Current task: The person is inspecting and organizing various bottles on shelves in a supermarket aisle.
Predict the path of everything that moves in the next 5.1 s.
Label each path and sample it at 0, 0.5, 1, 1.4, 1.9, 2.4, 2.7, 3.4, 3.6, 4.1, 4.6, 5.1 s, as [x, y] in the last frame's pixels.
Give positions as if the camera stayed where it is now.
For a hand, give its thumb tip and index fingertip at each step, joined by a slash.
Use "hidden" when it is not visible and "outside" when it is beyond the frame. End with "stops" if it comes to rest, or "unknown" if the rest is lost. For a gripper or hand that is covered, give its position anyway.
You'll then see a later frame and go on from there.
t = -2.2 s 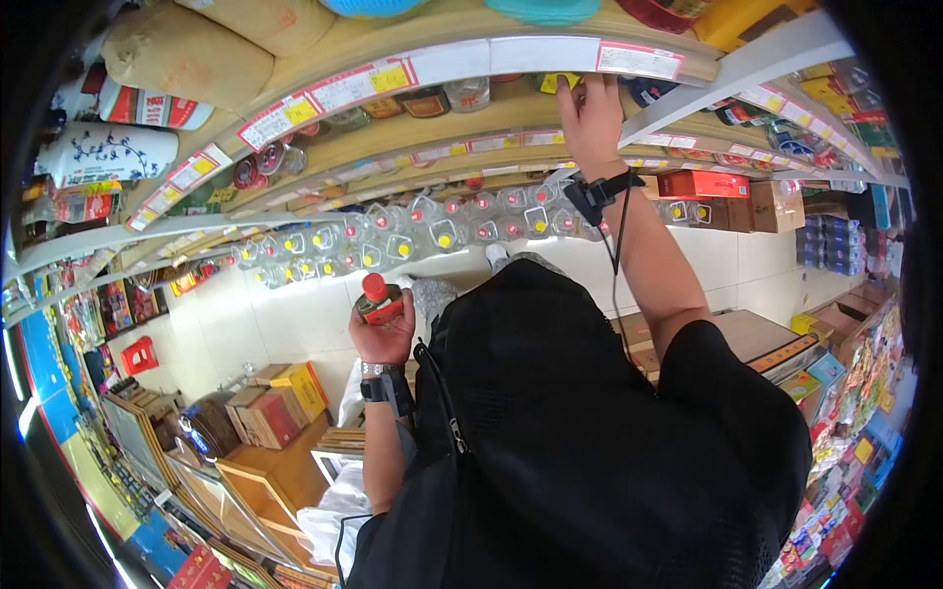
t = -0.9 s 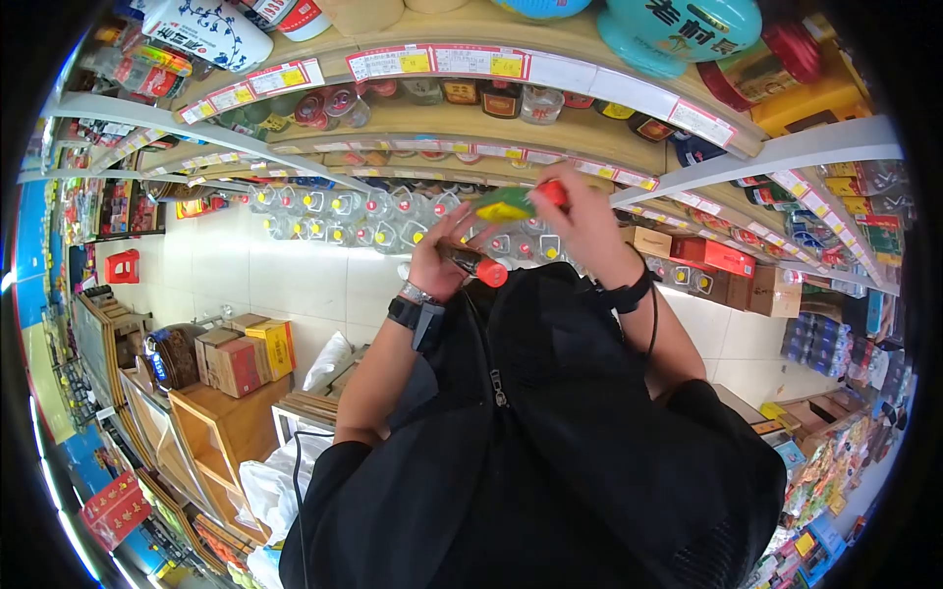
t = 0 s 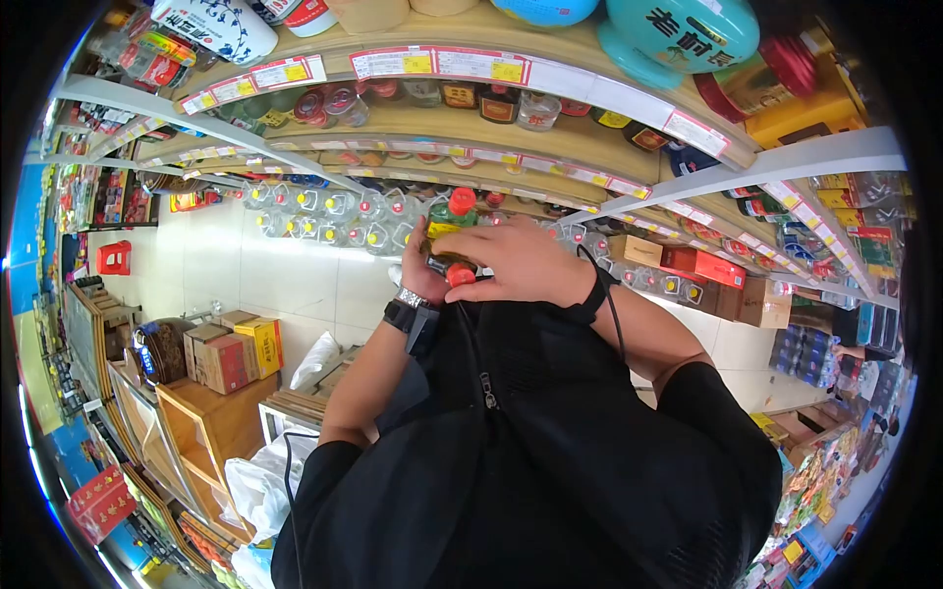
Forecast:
flat bottle with red label and red cap: [451, 268] [468, 243] [590, 132] [578, 121] stops
green bottle with yellow label and red cap: [451, 216] [449, 221] [439, 233] [428, 250] [429, 251] [446, 243] [493, 228] [616, 135] stops
dark flat bottle with red cap: [645, 135] [645, 135] [645, 135] [645, 135] [645, 135] [645, 135] [645, 135] [645, 135] [645, 135] [645, 135] [649, 141] [588, 206]
left hand: [417, 214]/[455, 209] [421, 219]/[451, 209] [409, 233]/[430, 226] [403, 251]/[424, 240] [404, 253]/[425, 243] [417, 239]/[441, 231] [458, 222]/[487, 220] [398, 283]/[407, 278] [383, 315]/[389, 313] [379, 314]/[385, 312] [358, 223]/[389, 199] [496, 209]/[515, 205]
right hand: [456, 295]/[446, 246] [484, 242]/[485, 221] [600, 118]/[609, 107] [583, 101]/[594, 92] [575, 99]/[590, 102] [541, 145]/[553, 133] [505, 211]/[515, 192] [623, 121]/[639, 114] [619, 118]/[635, 114] [662, 124]/[665, 125] [662, 133]/[668, 121] [607, 209]/[625, 205]

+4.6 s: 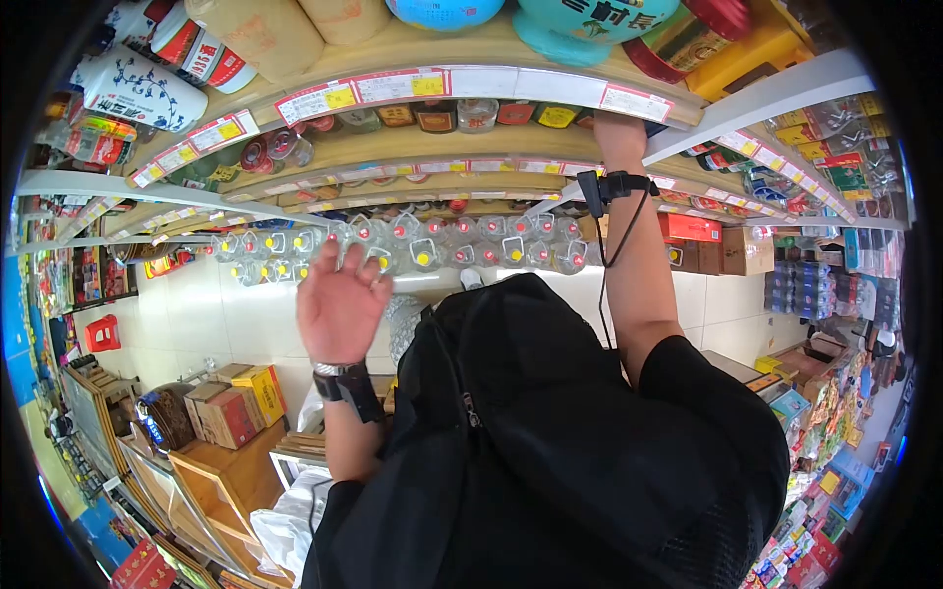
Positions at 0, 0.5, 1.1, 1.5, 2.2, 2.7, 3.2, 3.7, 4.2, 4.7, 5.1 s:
green bottle with yellow label and red cap: [557, 115] [557, 115] [557, 115] [552, 116] [472, 232] [447, 236] [432, 217] [419, 234] [411, 245] [416, 244] [421, 245]
dark flat bottle with red cap: [591, 119] [534, 204] [461, 273] [466, 274] [481, 282] [465, 264] [459, 232] [586, 126] [588, 115] stops
left hand: [313, 268]/[338, 239] [448, 223]/[467, 214] [438, 252]/[451, 239] [430, 240]/[452, 233] [423, 221]/[467, 220] [415, 221]/[451, 218] [395, 217]/[428, 211] [389, 233]/[417, 225] [380, 246]/[405, 235] [385, 247]/[410, 236] [390, 247]/[413, 238]
right hand: [605, 108]/[609, 95] [558, 200]/[575, 191] [561, 103]/[584, 92] [557, 106]/[574, 99] [504, 218]/[514, 198] [470, 243]/[475, 207] [495, 215]/[501, 194] [604, 103]/[610, 99] [607, 100]/[613, 84] [605, 96]/[611, 82] [489, 192]/[489, 166]

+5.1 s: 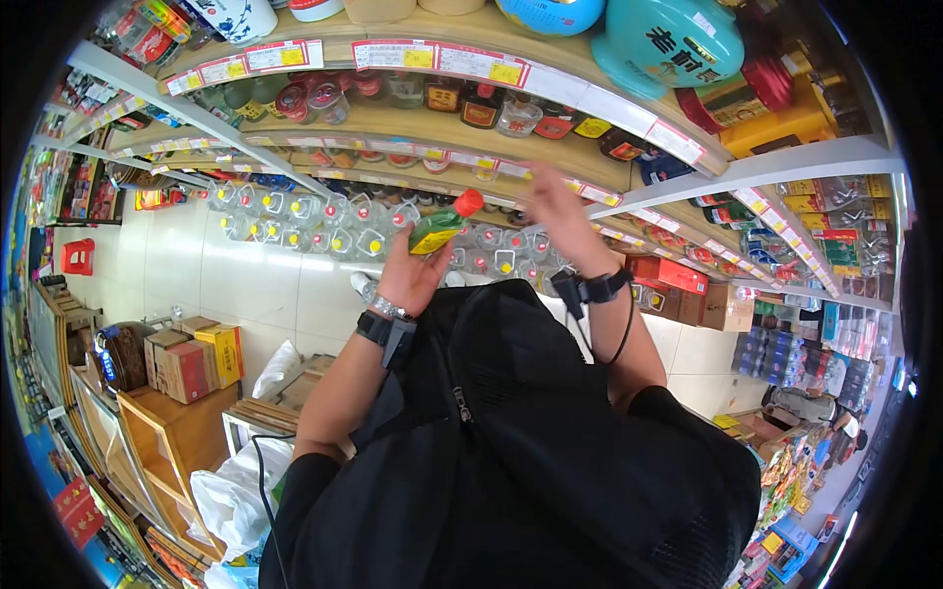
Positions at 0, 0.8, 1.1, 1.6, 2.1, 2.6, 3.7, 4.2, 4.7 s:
flat bottle with red label and red cap: [554, 124] [554, 124] [554, 124] [554, 124] [552, 125] [495, 197] [440, 270] [450, 272] [426, 246]
green bottle with yellow label and red cap: [441, 227] [588, 143] [588, 137] stops
clear bottle with gold cap: [517, 116] [517, 116] [517, 116] [517, 116] [517, 116] [517, 116] [500, 148] [430, 232] [423, 217]
left hand: [409, 220]/[434, 218] [341, 262]/[350, 257] [359, 351]/[365, 353] [351, 332]/[355, 328] [348, 251]/[366, 238] [404, 217]/[433, 208] [400, 228]/[432, 213] [394, 221]/[441, 217] [385, 221]/[424, 211]
right hand: [524, 190]/[529, 166] [600, 133]/[614, 134] [602, 130]/[610, 122] [583, 123]/[601, 131] [558, 115]/[575, 113] [522, 179]/[537, 166] [514, 141]/[532, 132] [435, 228]/[449, 212] [437, 234]/[444, 204]

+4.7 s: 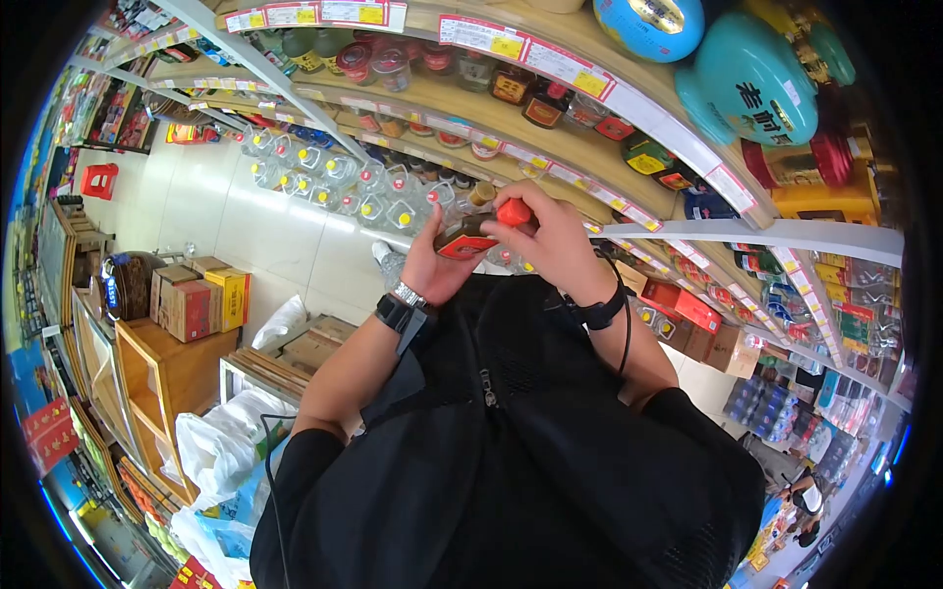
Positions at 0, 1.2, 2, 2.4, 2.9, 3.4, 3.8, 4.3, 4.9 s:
flat bottle with red label and red cap: [474, 236] [613, 139] stops
clear bottle with gold cap: [471, 205] [438, 221] [448, 217] [484, 210] [574, 128] stops
dark flat bottle with red cap: [544, 107] [544, 107] [544, 107] [544, 107] [544, 107] [544, 107] [541, 103] [537, 110] [388, 221]
left hand: [434, 201]/[475, 199] [409, 212]/[439, 208] [417, 208]/[449, 205] [442, 204]/[476, 199] [423, 218]/[441, 208] [420, 223]/[439, 213] [421, 223]/[438, 214] [417, 222]/[436, 214] [366, 193]/[388, 182]
right hand: [492, 228]/[504, 199] [623, 123]/[645, 115] [567, 159]/[593, 149] [496, 202]/[509, 183] [580, 117]/[599, 113] [572, 107]/[596, 115] [535, 103]/[565, 89] [535, 98]/[554, 89] [385, 214]/[399, 195]

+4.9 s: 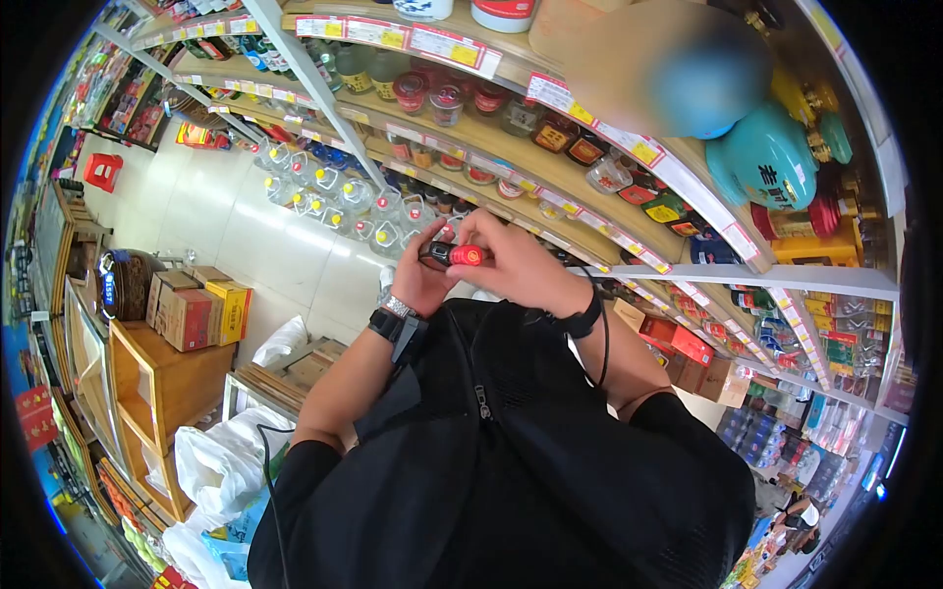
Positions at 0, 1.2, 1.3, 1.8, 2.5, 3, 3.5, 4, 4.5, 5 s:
dark flat bottle with red cap: [449, 255] [426, 238] [420, 240] [401, 224] [567, 155] [571, 150] [552, 143] stops
amber flat bottle with maroon cap: [554, 134] [447, 211] [440, 214] [430, 203] [415, 212] [414, 213] [413, 215] [484, 174] [546, 134] [544, 132]
left hand: [424, 224]/[443, 216] [395, 196]/[427, 191] [393, 196]/[424, 191] [383, 195]/[418, 192] [378, 199]/[411, 192] unknown
right hand: [465, 250]/[477, 233] [459, 196]/[475, 191] [447, 201]/[465, 195] [423, 214]/[453, 179] [583, 139]/[601, 140] [588, 135]/[607, 148] [516, 178]/[534, 166] [494, 158]/[510, 153] [552, 113]/[572, 113] [549, 115]/[567, 117]

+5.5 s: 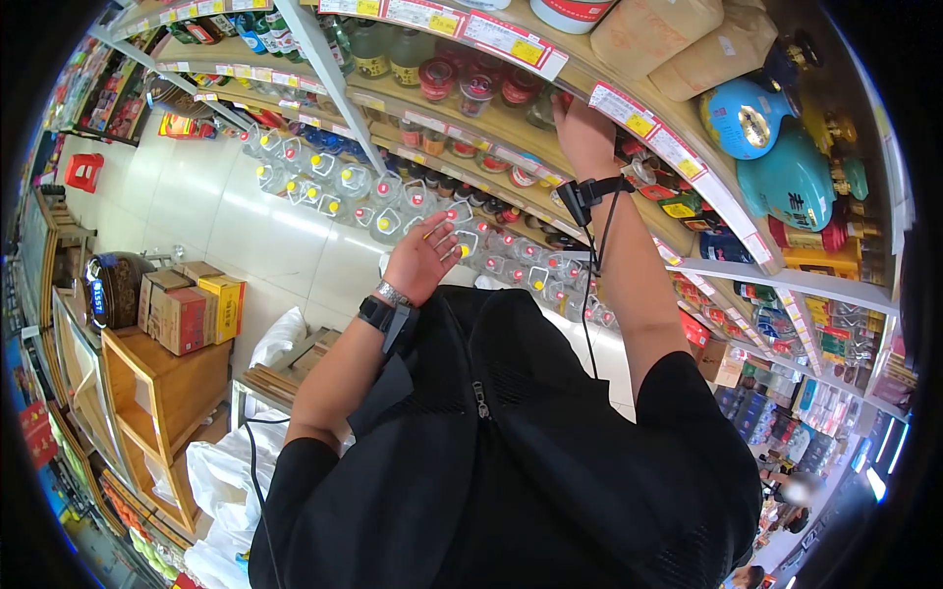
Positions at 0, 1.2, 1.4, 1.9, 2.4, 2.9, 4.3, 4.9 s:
amber flat bottle with maroon cap: hidden [582, 132] [578, 129] [576, 131] [507, 185] [475, 224] [423, 207] [422, 220]
pale clear bottle with red cap: [545, 109] [452, 256] [450, 261] [448, 263] [460, 251] [460, 255] [530, 194] [549, 108]
left hand: [428, 219]/[445, 210] [424, 221]/[448, 194] [429, 229]/[450, 197] [423, 231]/[445, 200] [430, 224]/[452, 191] [435, 229]/[458, 192] [393, 201]/[417, 192] [392, 208]/[415, 199]
right hand: [556, 96]/[573, 95] [497, 212]/[508, 190] [580, 116]/[601, 115] [581, 120]/[592, 114] [536, 174]/[544, 156] [492, 212]/[498, 194] [541, 176]/[553, 167] [551, 95]/[572, 85]

